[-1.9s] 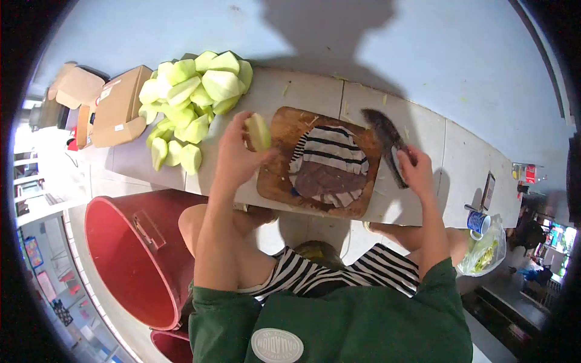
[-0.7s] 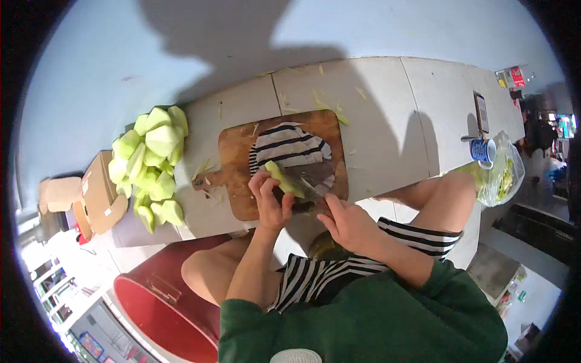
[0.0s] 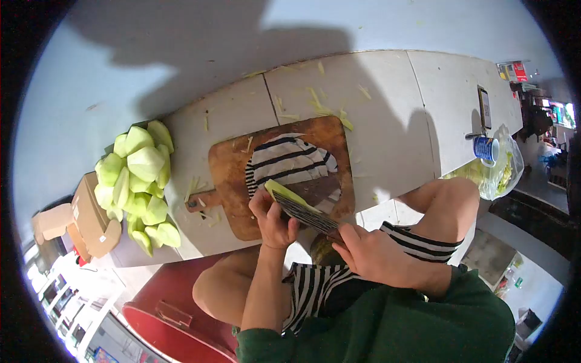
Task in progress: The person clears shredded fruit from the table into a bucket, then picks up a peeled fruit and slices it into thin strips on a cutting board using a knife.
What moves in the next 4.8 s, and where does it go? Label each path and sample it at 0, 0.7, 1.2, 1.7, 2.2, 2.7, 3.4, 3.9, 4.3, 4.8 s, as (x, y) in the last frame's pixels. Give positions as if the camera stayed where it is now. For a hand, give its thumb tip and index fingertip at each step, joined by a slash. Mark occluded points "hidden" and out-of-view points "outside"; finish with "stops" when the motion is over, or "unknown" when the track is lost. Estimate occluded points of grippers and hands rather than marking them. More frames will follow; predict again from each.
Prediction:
kitchen knife with wooden handle: (310, 217) (316, 227) (307, 217) (302, 205) (309, 225) (307, 222) (301, 210) (310, 206) (323, 216) (353, 202)
peeled green fruit piece: (289, 198) (289, 197) (292, 196) (292, 195) (291, 196) (292, 197) (293, 190) (295, 191) (287, 188) (318, 194)
left hand: (298, 217)/(281, 194) (298, 216)/(280, 195) (295, 217)/(277, 198) (296, 217)/(278, 197) (294, 217)/(275, 196) (296, 214)/(275, 198) (296, 209)/(277, 197) (295, 204)/(278, 193) (294, 198)/(278, 187) (303, 213)/(316, 187)
right hand: (337, 250)/(347, 237) (340, 258)/(351, 244) (328, 242)/(339, 230) (320, 226)/(328, 217) (334, 254)/(346, 241) (329, 249)/(342, 237) (318, 231)/(327, 222) (332, 232)/(341, 215) (351, 222)/(347, 207) (382, 198)/(366, 187)

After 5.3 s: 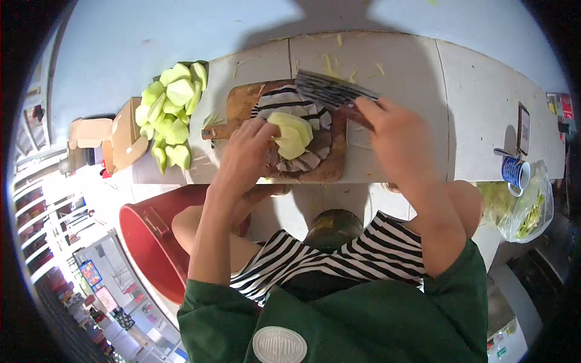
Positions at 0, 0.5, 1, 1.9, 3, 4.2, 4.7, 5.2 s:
kitchen knife with wooden handle: (338, 95) (344, 96) (339, 105) (295, 125) (278, 129) (283, 132) stops
peeled green fruit piece: (290, 134) (294, 132) (286, 136) (282, 136) (276, 124) (281, 129) stops
left hand: (267, 158)/(276, 132) (303, 144)/(297, 112) (304, 155)/(307, 134) (286, 156)/(284, 140) (288, 156)/(291, 142) (283, 159)/(288, 143) (283, 159)/(288, 143) (282, 158)/(283, 148)
right hand: (374, 124)/(362, 103) (372, 123)/(368, 103) (365, 129)/(367, 114) (313, 142)/(315, 129) (300, 147)/(299, 134) (301, 145)/(304, 138) (302, 153)/(300, 140) (302, 151)/(301, 140)

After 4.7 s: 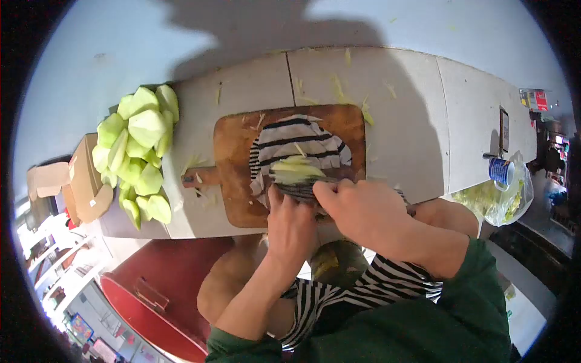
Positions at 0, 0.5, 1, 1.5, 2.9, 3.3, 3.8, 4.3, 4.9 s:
kitchen knife with wooden handle: (307, 189) (309, 184) (305, 186) (308, 185) (307, 188) (308, 191) (307, 195) (310, 201) (308, 202)
left hand: (305, 209)/(309, 190) (305, 210)/(304, 197) (302, 214)/(305, 198) (305, 211)/(305, 198) (305, 215)/(305, 204) (304, 221)/(305, 203) stops
right hand: (336, 204)/(332, 189) (337, 203)/(333, 190) (332, 196)/(331, 187) (339, 206)/(335, 195) (333, 204)/(326, 192) (332, 205)/(329, 190) (329, 209)/(327, 197) (337, 222)/(335, 211) (336, 221)/(330, 206)

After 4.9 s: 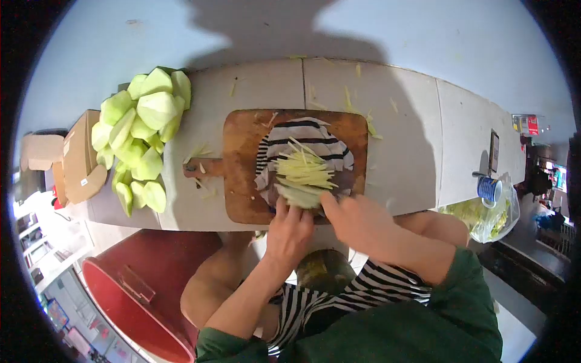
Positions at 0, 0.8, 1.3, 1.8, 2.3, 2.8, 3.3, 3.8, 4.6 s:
kitchen knife with wooden handle: (312, 200) (314, 213) (313, 216) (312, 208) stops
right hand: (339, 219)/(333, 205) (338, 236)/(348, 218) (334, 241)/(348, 226) (334, 234)/(344, 219) (330, 230)/(343, 217) (329, 234)/(342, 220) (328, 233)/(340, 220) (330, 227)/(341, 215) (328, 232)/(340, 220)

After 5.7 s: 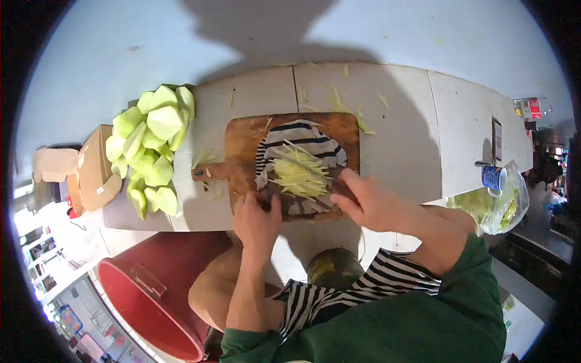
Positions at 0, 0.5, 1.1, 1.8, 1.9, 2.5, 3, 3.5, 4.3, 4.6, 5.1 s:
kitchen knife with wooden handle: (316, 176) (348, 116) (379, 98) (371, 75) (361, 80) (351, 111) (354, 104) (331, 119) (326, 184) (313, 177) (320, 179)
peeled green fruit piece: (300, 173) (303, 170) (325, 95) (328, 80) (328, 80) (336, 72) (326, 79) stops
round striped cloth pad: (301, 168) (302, 168) (316, 115) (285, 145) (299, 157) stops
peeled green fruit piece: (165, 123) (165, 123) (165, 123) (165, 123) (165, 123) (165, 123) (165, 123) (182, 118) (296, 168) (295, 178) (294, 185)
left hand: (271, 197)/(260, 198) (286, 196)/(286, 200) (304, 114)/(306, 109) (230, 176)/(240, 156) (253, 186)/(256, 176) (297, 104)/(349, 87) (223, 100)/(226, 66) (187, 134)/(174, 99) (302, 182)/(296, 167) (296, 192)/(297, 173) (301, 205)/(288, 182)
right hand: (333, 200)/(344, 186) (366, 153)/(374, 144) (392, 139)/(398, 137) (379, 106)/(389, 109) (375, 115)/(384, 111) (374, 137)/(374, 115) (381, 134)/(381, 114) (356, 148)/(361, 130) (344, 203)/(350, 190) (333, 210)/(344, 193) (339, 208)/(348, 196)

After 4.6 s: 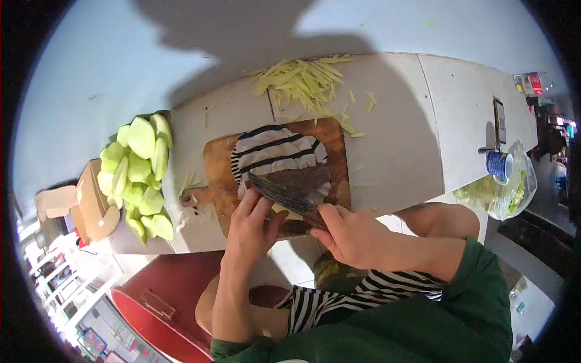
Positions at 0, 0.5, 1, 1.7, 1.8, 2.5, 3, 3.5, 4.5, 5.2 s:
kitchen knife with wooden handle: (292, 201) (301, 201) (304, 200) (303, 196) (302, 197) (293, 218) (288, 207) (294, 218) (297, 222) (289, 208)
peeled green fruit piece: (275, 201) (275, 210) (270, 214) (283, 199) (282, 198) (275, 198) (271, 193) stops
left hand: (279, 215)/(276, 197) (284, 229)/(267, 210) (274, 233)/(256, 211) (288, 211)/(270, 194) (287, 215)/(271, 196) (289, 218)/(260, 191) (281, 216)/(260, 190) stops
right hand: (317, 234)/(328, 215) (323, 230)/(333, 216) (323, 227)/(331, 210) (324, 227)/(334, 211) (324, 229)/(334, 212) (321, 253)/(336, 234) (313, 238)/(327, 222) (324, 254)/(342, 238) (325, 256)/(343, 240) (314, 236)/(330, 223)

